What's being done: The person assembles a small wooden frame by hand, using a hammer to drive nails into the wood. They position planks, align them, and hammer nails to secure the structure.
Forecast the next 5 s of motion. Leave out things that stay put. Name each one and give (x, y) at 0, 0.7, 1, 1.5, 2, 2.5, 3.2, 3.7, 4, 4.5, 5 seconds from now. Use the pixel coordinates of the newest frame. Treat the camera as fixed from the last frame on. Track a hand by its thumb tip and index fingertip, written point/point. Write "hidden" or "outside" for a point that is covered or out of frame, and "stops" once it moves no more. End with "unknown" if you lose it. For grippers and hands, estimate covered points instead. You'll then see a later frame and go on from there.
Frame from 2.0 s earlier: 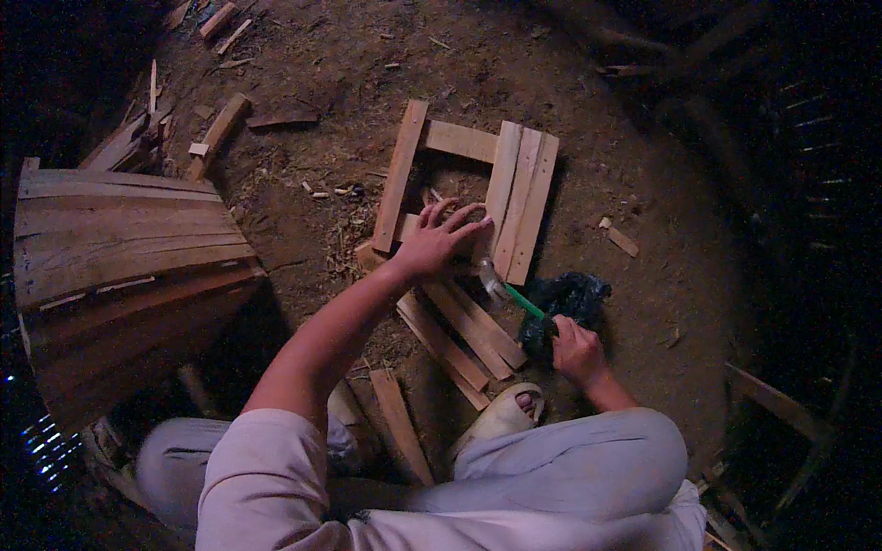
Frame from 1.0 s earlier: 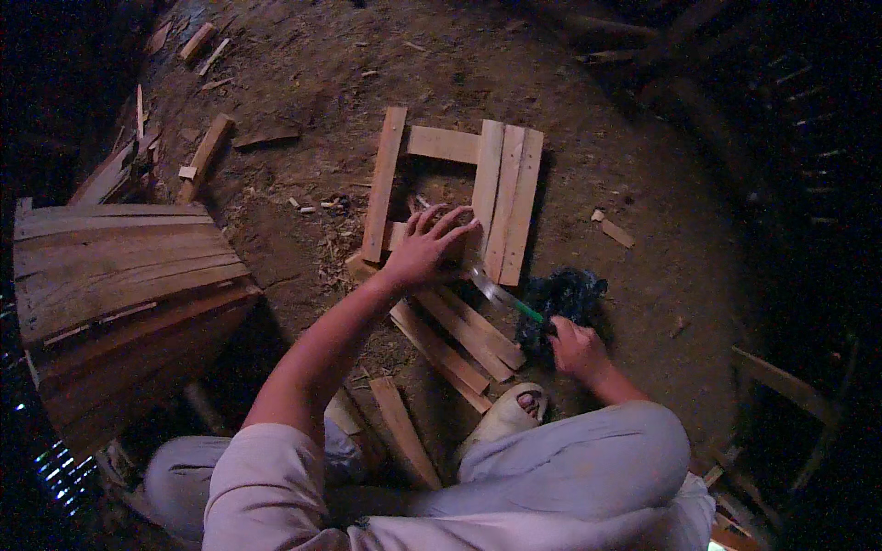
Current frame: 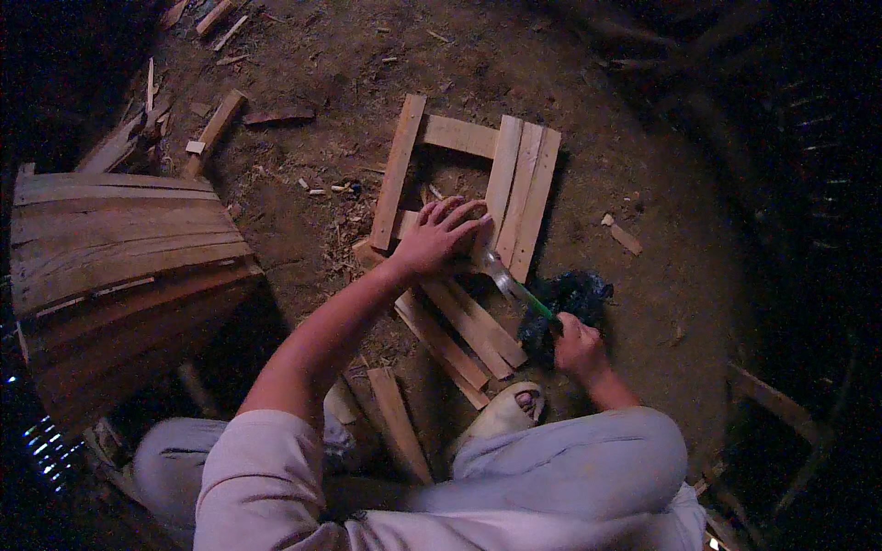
claw hammer with green and black handle: (532, 302) (514, 308) (516, 303) (518, 296) (505, 342) (511, 312) (513, 321) (534, 304) (551, 300) (541, 288) (545, 316)

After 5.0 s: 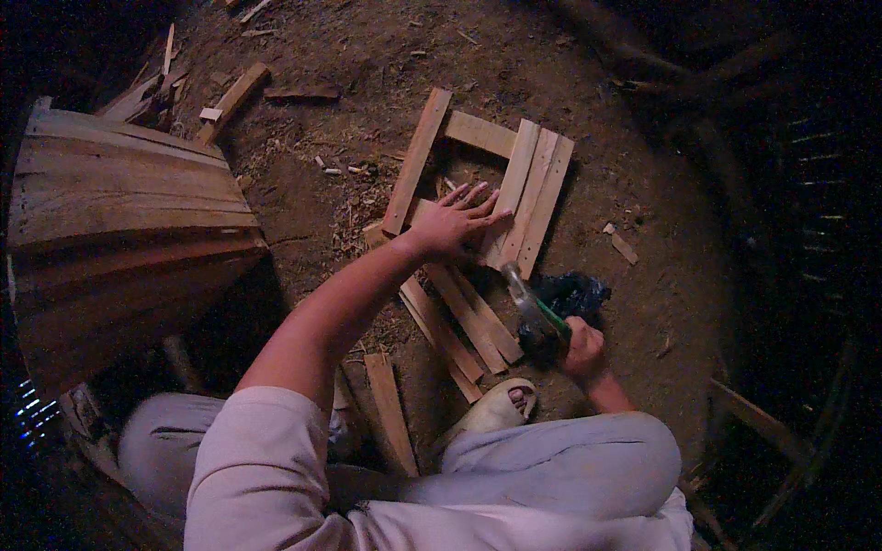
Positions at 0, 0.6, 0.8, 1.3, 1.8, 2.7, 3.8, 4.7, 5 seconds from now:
claw hammer with green and black handle: (546, 315) (534, 336) (531, 294) (551, 293) (555, 282) (532, 318) (520, 319) (515, 297) (518, 292)
left hand: (469, 249)/(508, 214) (472, 256)/(508, 214) (473, 252)/(508, 208) (474, 261)/(507, 212) (479, 268)/(511, 212) (481, 265)/(515, 213) (475, 259)/(512, 210) (461, 255)/(502, 213) (462, 257)/(501, 212)

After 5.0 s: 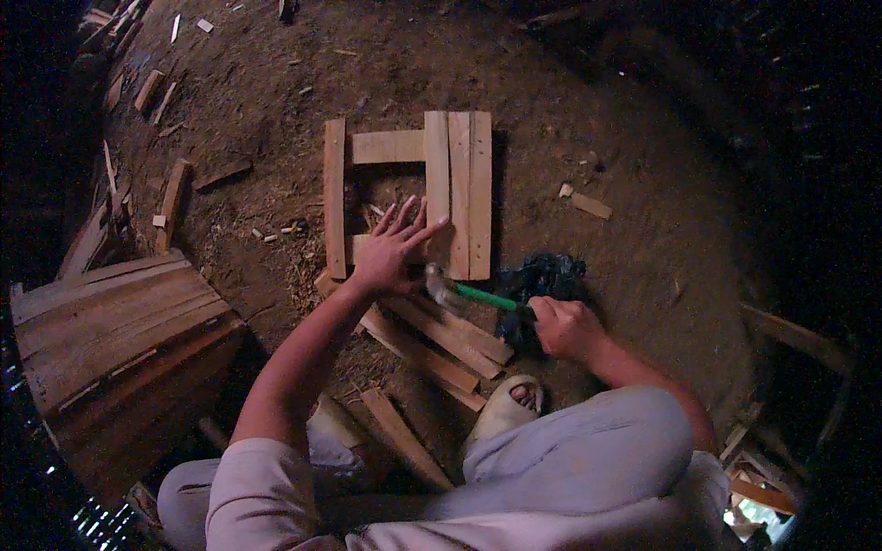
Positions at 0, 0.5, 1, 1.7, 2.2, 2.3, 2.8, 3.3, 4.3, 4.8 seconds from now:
claw hammer with green and black handle: (485, 298) (489, 287) (478, 342) (482, 336) (486, 307) (493, 330) (491, 305) (498, 282) (480, 324) (491, 280)
right hand: (541, 314)/(535, 301) (543, 317)/(539, 305) (534, 334)/(531, 321) (537, 329)/(533, 317) (541, 315)/(542, 311) (538, 311)/(539, 306) (544, 315)/(543, 309) (547, 298)/(546, 292) (542, 313)/(538, 306) (545, 293)/(544, 286)

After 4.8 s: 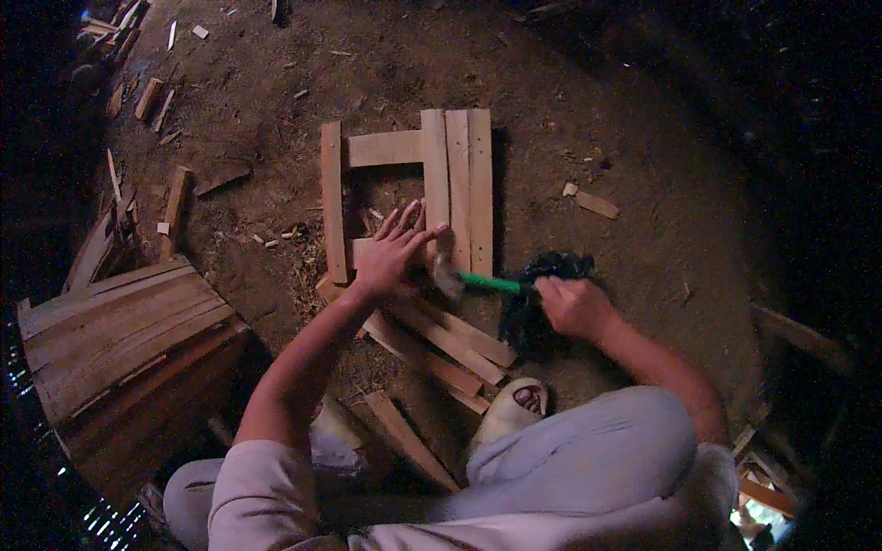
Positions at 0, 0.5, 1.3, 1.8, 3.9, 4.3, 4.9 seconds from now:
claw hammer with green and black handle: (491, 282) (496, 273) (494, 344) (481, 320) (630, 202) (626, 222) (626, 222)
left hand: (413, 265)/(439, 223) (431, 273)/(440, 213) (430, 275)/(424, 208) (417, 254)/(419, 207) (412, 218)/(404, 182) (269, 223)/(271, 191) (344, 200)/(341, 176)
right hand: (545, 295)/(544, 289) (552, 287)/(552, 284) (548, 317)/(547, 311) (545, 312)/(547, 309) (632, 246)/(641, 238) (539, 323)/(543, 319) (555, 326)/(559, 325)

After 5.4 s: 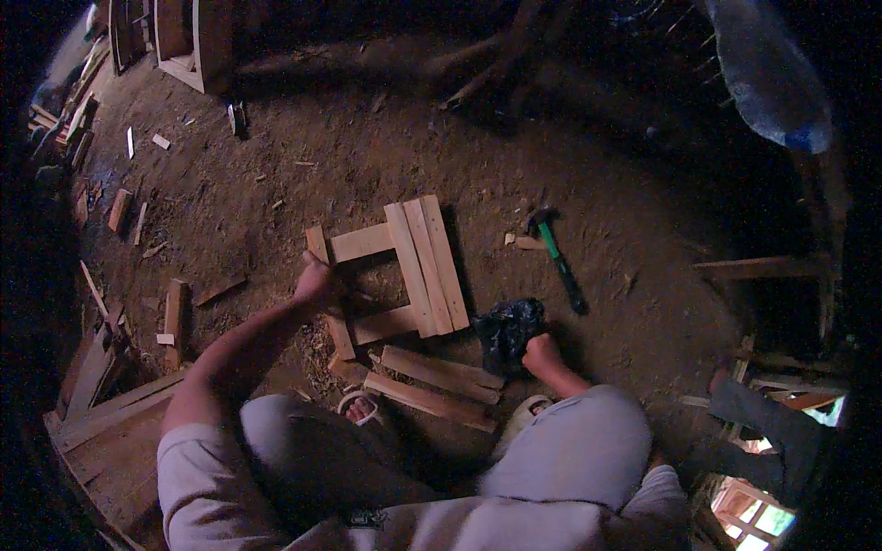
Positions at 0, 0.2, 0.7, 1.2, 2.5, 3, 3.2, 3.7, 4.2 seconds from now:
left hand: (337, 270)/(324, 264) (329, 273)/(313, 267) (335, 272)/(310, 243) (369, 239)/(358, 199) (391, 229)/(396, 204) (388, 225)/(391, 208) (390, 224)/(393, 207) (413, 225)/(412, 202) (410, 223)/(406, 205)
right hand: (529, 356)/(530, 353) (536, 345)/(537, 340) (532, 266)/(535, 260) (437, 234)/(438, 233) (428, 215)/(431, 212) (425, 213)/(430, 210) (423, 214)/(426, 211) (426, 218)/(422, 210) (543, 249)/(549, 233)

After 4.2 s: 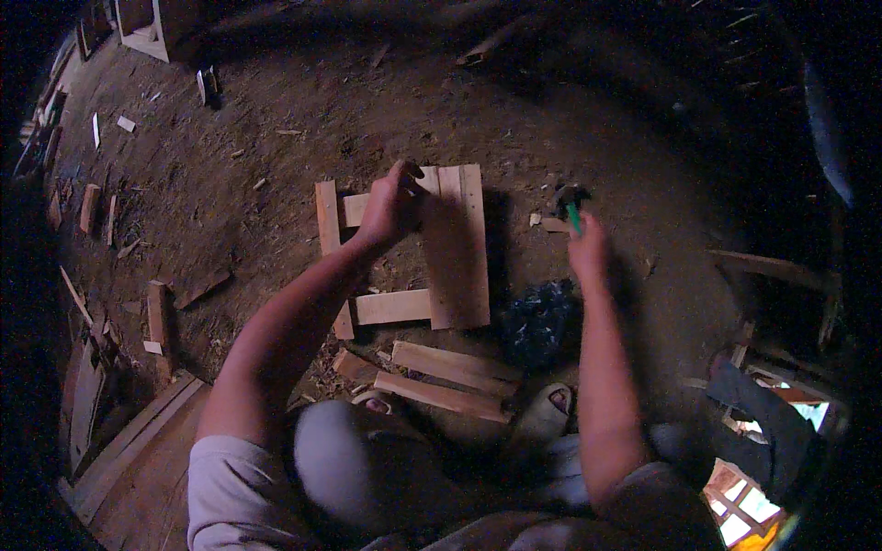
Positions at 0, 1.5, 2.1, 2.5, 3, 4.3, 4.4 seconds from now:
claw hammer with green and black handle: (576, 225) (481, 232) (463, 234) (473, 234) (491, 230) stops
left hand: (424, 199)/(419, 177) (429, 203)/(419, 179) (428, 209)/(419, 184) (425, 205)/(415, 185) (427, 206)/(417, 187) (409, 213)/(409, 176) (411, 215)/(412, 178)
right hand: (570, 229)/(577, 213) (509, 279)/(515, 261) (495, 283)/(503, 264) (493, 282)/(501, 265) (498, 283)/(509, 267) (496, 280)/(500, 275) (496, 281)/(501, 275)

